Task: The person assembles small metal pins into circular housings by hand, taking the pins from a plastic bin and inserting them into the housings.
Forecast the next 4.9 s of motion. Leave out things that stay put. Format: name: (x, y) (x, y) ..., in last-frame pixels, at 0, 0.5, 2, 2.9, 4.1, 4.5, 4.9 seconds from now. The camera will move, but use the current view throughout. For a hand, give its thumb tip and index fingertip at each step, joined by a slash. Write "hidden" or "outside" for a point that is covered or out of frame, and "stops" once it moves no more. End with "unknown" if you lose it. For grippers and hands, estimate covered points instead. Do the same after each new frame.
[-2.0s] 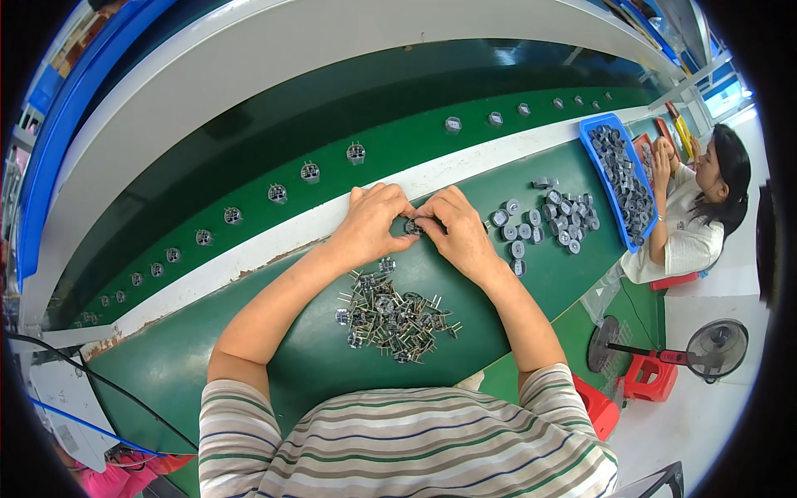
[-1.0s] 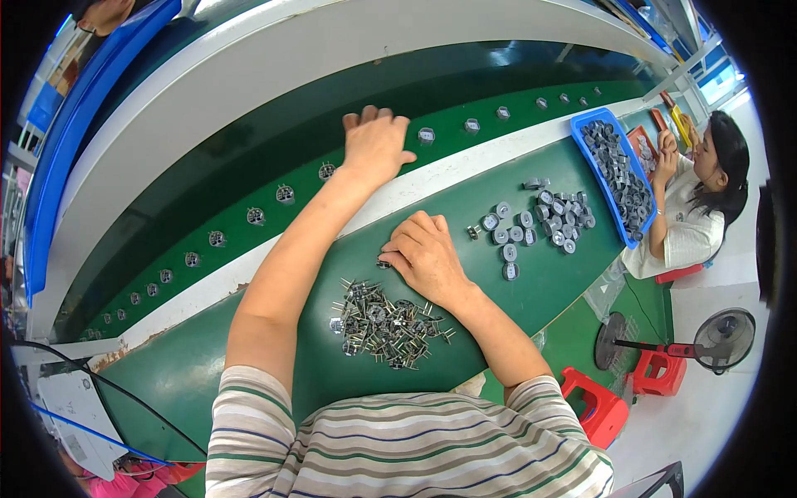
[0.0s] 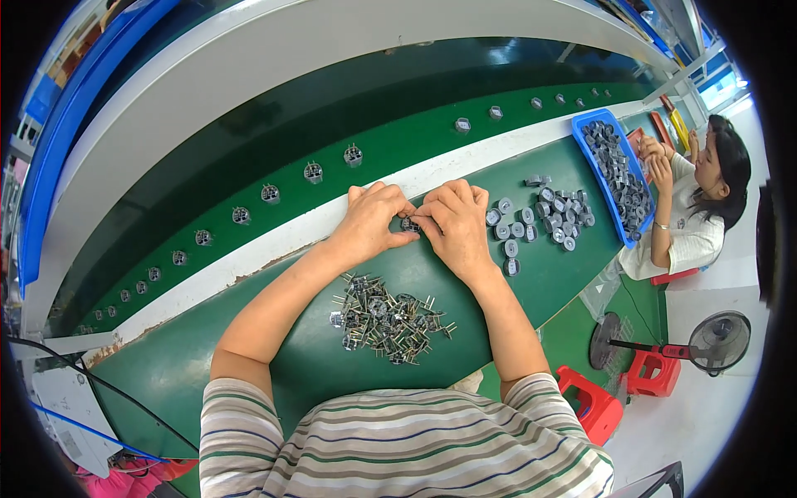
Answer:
gray round housing: (408, 225) (410, 210) (318, 173) stops
metal two-pin insert: (411, 224) (411, 206) (316, 171) stops
gray round housing: (462, 124) (462, 124) (462, 124) (423, 187) (392, 186) (356, 173) (325, 163)
metal two-pin insert: hidden hidden (433, 220) (430, 225) (394, 183) (358, 171) (325, 160)
gray round housing: (496, 113) (496, 113) (496, 113) (496, 113) (496, 113) (496, 113) (448, 132)
metal two-pin insert: hidden hidden hidden (419, 294) (419, 294) (417, 301) (435, 275)
left hand: (411, 240)/(408, 216) (412, 218)/(411, 201) (420, 230)/(423, 225) (414, 197)/(412, 182) (394, 200)/(390, 184) (394, 147)/(390, 120) (436, 144)/(436, 136)
right hand: (419, 218)/(423, 211) (425, 223)/(428, 214) (463, 239)/(463, 232) (434, 219)/(438, 215) (426, 242)/(429, 232) (424, 304)/(425, 295) (439, 281)/(444, 276)

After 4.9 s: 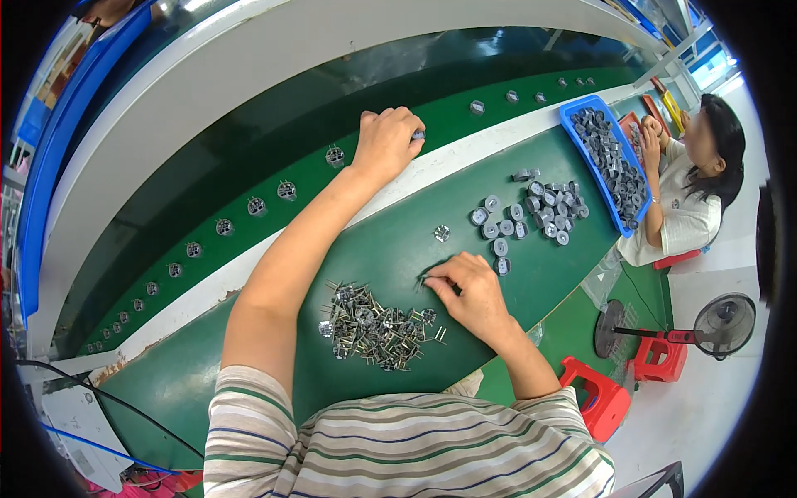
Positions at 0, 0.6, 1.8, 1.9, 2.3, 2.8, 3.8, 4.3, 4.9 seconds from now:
gray round housing: (418, 134) (395, 250) (397, 252) (396, 251) (395, 248) (364, 219) (313, 174) stops
metal two-pin insert: (423, 279) (408, 260) (402, 250) (400, 250) (399, 243) (369, 218) (312, 171) stops
gray round housing: hidden hidden hidden hidden hidden hidden (392, 231) (376, 233) (366, 239)
metal two-pin insert: (441, 233) hidden hidden hidden hidden (449, 264) hidden hidden hidden
left hand: (418, 144)/(418, 136) (396, 265)/(398, 238) (401, 267)/(396, 244) (402, 267)/(397, 245) (398, 263)/(394, 241) (363, 165)/(363, 137) (395, 240)/(399, 217) (400, 253)/(388, 227) (399, 251)/(388, 229)
right hand: (427, 285)/(432, 279) (416, 260)/(418, 253) (409, 245)/(411, 240) (408, 246)/(411, 241) (415, 247)/(414, 234) (450, 263)/(452, 256) (372, 334)/(367, 327) (404, 230)/(410, 226) (399, 231)/(406, 225)

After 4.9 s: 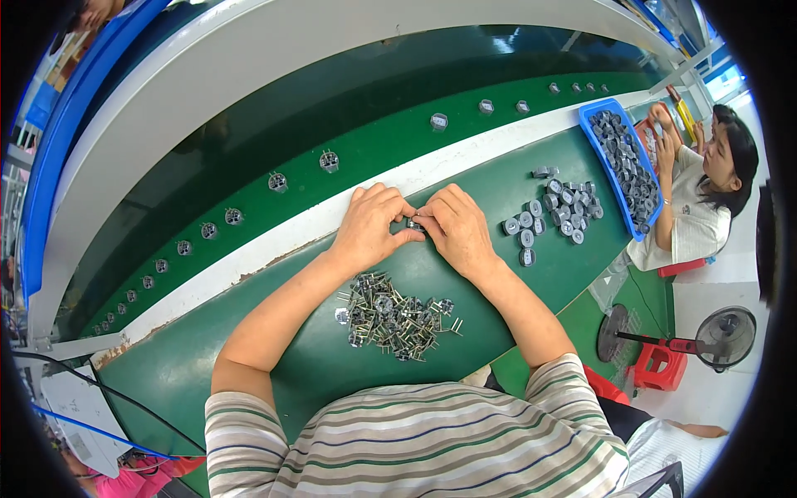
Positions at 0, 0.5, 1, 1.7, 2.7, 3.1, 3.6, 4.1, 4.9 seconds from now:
gray round housing: (412, 224) (364, 159) (347, 174) stops
metal two-pin insert: (413, 223) (366, 156) (346, 171) stops
gray round housing: (438, 122) (438, 122) (438, 122) (438, 122) (404, 145) (405, 223) (405, 223) (402, 233) (398, 235)
metal two-pin insert: hidden hidden hidden (445, 307) (444, 307) (449, 304) (426, 257) (435, 257) (399, 233)
gray round housing: (390, 227) (381, 232) (381, 232) (405, 224) (434, 222) stops
left hand: (417, 241)/(407, 219) (362, 170)/(355, 151) (242, 428)/(233, 431) (409, 234)/(411, 220) (401, 152)/(405, 134) (402, 231)/(403, 203) (406, 248)/(402, 223) stops
right hand: (419, 222)/(427, 216) (475, 276)/(473, 255) (473, 290)/(468, 278) (468, 262)/(474, 240) (442, 306)/(442, 296) (453, 308)/(452, 297) (440, 258)/(435, 249) (449, 255)/(449, 248) (413, 236)/(416, 227)

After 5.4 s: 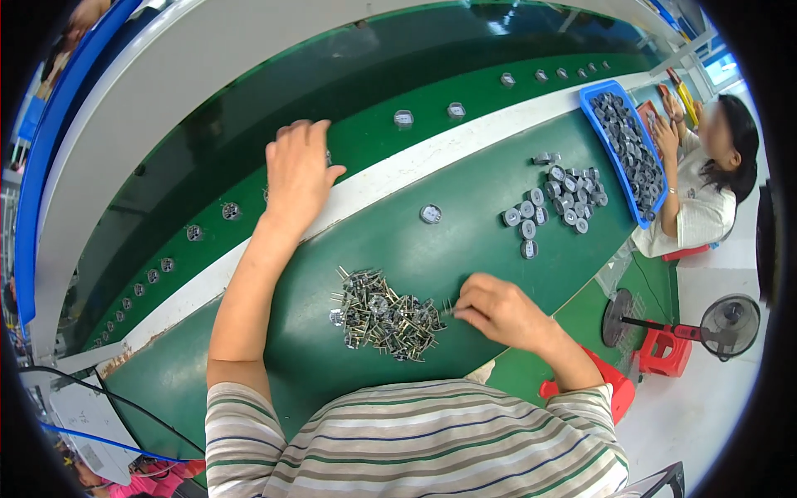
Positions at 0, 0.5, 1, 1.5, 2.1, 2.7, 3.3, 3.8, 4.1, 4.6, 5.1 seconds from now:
gray round housing: (343, 198) (302, 167) stops
metal two-pin insert: (312, 218) (231, 206) stops
gray round housing: (430, 214) (404, 217) (398, 226) (393, 231) (386, 232) (320, 149) (274, 175) stops
metal two-pin insert: (448, 309) (452, 238) (439, 250) (431, 245) (386, 230) (319, 146) (273, 173) stops
gray round housing: (403, 120) (403, 120) (403, 120) (403, 120) (403, 120) (403, 120) (370, 231) (378, 234) (385, 220) (389, 220) (371, 204)
metal two-pin insert: hidden hidden hidden hidden hidden hidden (441, 255) (457, 231) (447, 232) (400, 219) (380, 199)
left hand: (338, 168)/(332, 133) (410, 234)/(412, 208) (406, 238)/(394, 212) (404, 256)/(405, 216) (402, 245)/(391, 219) (336, 156)/(325, 139) (416, 209)/(413, 193) (421, 226)/(415, 207) (405, 229)/(399, 208) (405, 233)/(397, 208) (389, 213)/(380, 194)
right hand: (461, 316)/(464, 304) (469, 258)/(471, 251) (447, 244)/(452, 237) (442, 238)/(447, 233) (406, 225)/(410, 219) (437, 314)/(427, 299) (458, 247)/(457, 241) (468, 224)/(472, 221) (456, 232)/(457, 221) (410, 214)/(415, 207) (426, 232)/(423, 209)

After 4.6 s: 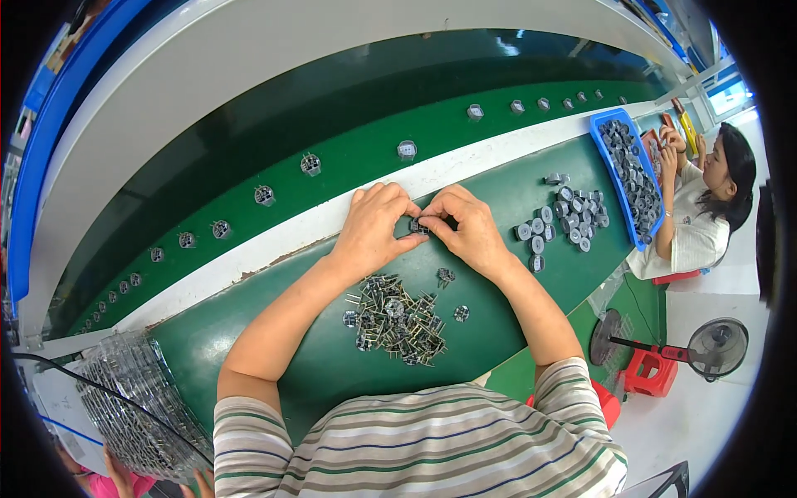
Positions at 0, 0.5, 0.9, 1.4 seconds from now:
gray round housing: (417, 225) (398, 208) (369, 182) (340, 156)
metal two-pin insert: (421, 225) (402, 205) (373, 181) (340, 153)
gray round housing: (406, 151) (406, 151) (406, 151) (431, 237)
metal two-pin insert: (445, 276) (445, 276) (451, 259) (458, 254)
left hand: (420, 240)/(415, 215) (405, 219)/(399, 200) (371, 157)/(366, 129) (421, 246)/(424, 226)
right hand: (427, 221)/(432, 215) (442, 241)/(441, 218) (458, 260)/(457, 251) (455, 255)/(456, 242)

